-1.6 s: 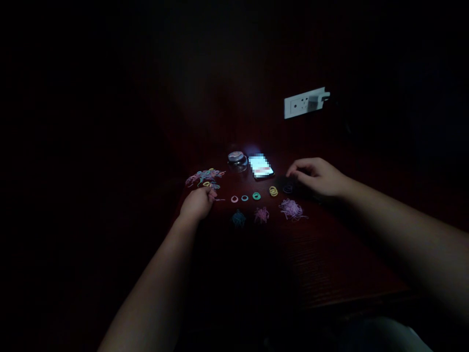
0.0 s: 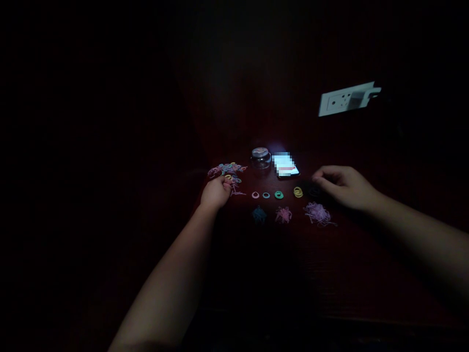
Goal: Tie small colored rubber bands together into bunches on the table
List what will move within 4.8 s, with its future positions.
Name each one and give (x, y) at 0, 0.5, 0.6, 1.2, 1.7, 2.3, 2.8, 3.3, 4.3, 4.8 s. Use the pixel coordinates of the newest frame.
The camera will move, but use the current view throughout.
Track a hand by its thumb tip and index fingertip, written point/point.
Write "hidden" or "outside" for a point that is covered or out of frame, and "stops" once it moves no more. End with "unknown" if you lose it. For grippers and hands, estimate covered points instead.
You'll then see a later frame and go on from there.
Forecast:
left hand: (228, 185)/(231, 184) (229, 188)/(229, 190) (229, 191)/(227, 193) (240, 193)/(242, 192) (239, 185)/(240, 187) (234, 182)/(236, 183) (271, 197)/(274, 196) (267, 189)/(273, 190) (232, 196)/(230, 195) (231, 190)/(230, 193)

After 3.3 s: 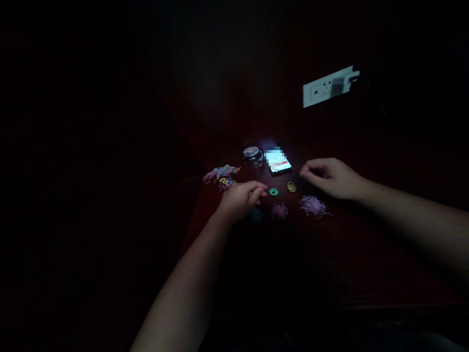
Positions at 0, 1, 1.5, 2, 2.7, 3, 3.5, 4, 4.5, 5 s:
thin purple rubber band: (233, 196) (233, 196) (233, 196) (233, 196) (233, 196) (233, 196) (233, 196) (233, 196) (231, 192) (276, 200)
left hand: (261, 189)/(267, 189) (229, 200)/(227, 199) (228, 194)/(227, 197) (224, 193)/(224, 194) (225, 195)/(227, 195) (219, 192)/(221, 189) (228, 193)/(229, 192) (224, 193)/(229, 187) (233, 188)/(233, 190) (274, 201)/(277, 201)
right hand: (299, 176)/(303, 182) (299, 177)/(303, 184) (298, 179)/(303, 185) (298, 179)/(303, 185) (298, 180)/(305, 186) (299, 180)/(304, 186) (298, 179)/(305, 186) (298, 181)/(304, 186) (298, 181)/(301, 185) (287, 205)/(284, 204)

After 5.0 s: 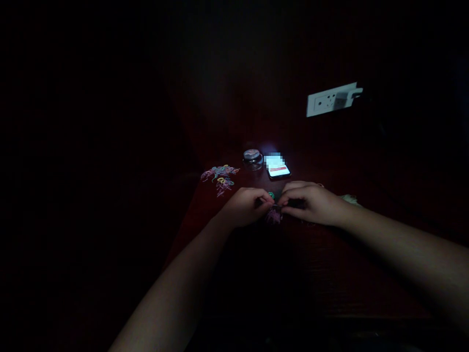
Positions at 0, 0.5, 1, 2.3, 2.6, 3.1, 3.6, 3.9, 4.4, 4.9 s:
left hand: (271, 205)/(274, 206) (275, 206)/(277, 206) (275, 212)/(274, 209) (218, 193)/(220, 188) (223, 193)/(223, 182) (229, 193)/(226, 187) (221, 193)/(222, 192) (219, 189)/(220, 188) (215, 190)/(218, 186) (221, 192)/(221, 194)
right hand: (283, 210)/(281, 210) (285, 207)/(282, 209) (284, 206)/(283, 209) (291, 197)/(290, 199) stops

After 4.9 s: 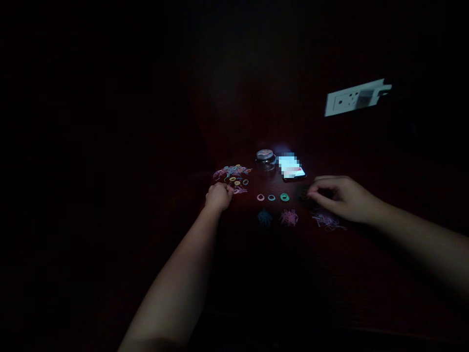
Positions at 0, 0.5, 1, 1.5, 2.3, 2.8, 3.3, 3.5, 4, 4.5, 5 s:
small pink hair tie ring: (235, 192) (232, 190) (227, 184) (227, 185) (256, 192) (261, 194) stops
left hand: (233, 191)/(233, 193) (233, 189)/(229, 193) (228, 185)/(228, 186) (232, 185)/(231, 186) (257, 193)/(258, 191) (261, 196)/(262, 194) (262, 201)/(262, 200) (263, 201)/(262, 199) (260, 196)/(260, 195) (216, 195)/(220, 192) (231, 193)/(231, 193)

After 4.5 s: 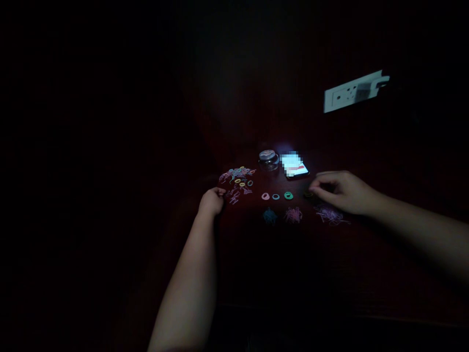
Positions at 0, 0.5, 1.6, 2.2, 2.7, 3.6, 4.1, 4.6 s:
left hand: (223, 198)/(226, 194) (237, 194)/(237, 194) (244, 193)/(245, 192) (242, 191)/(246, 186) (242, 193)/(248, 188) (243, 191)/(243, 193) (253, 195)/(251, 195) (250, 191)/(250, 194)

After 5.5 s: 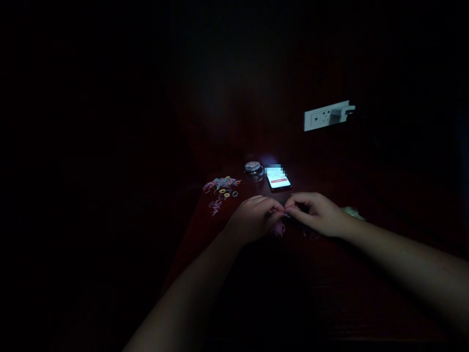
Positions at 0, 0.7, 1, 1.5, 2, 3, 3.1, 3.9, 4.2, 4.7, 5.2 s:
right hand: (286, 210)/(288, 216) (313, 216)/(318, 219) (312, 212)/(313, 215) (292, 220)/(290, 220) (290, 218)/(289, 215) (292, 214)/(291, 215) (292, 213)/(292, 215) (296, 209)/(291, 209) (305, 212)/(300, 213) (310, 213)/(302, 217) (295, 220)/(294, 221)

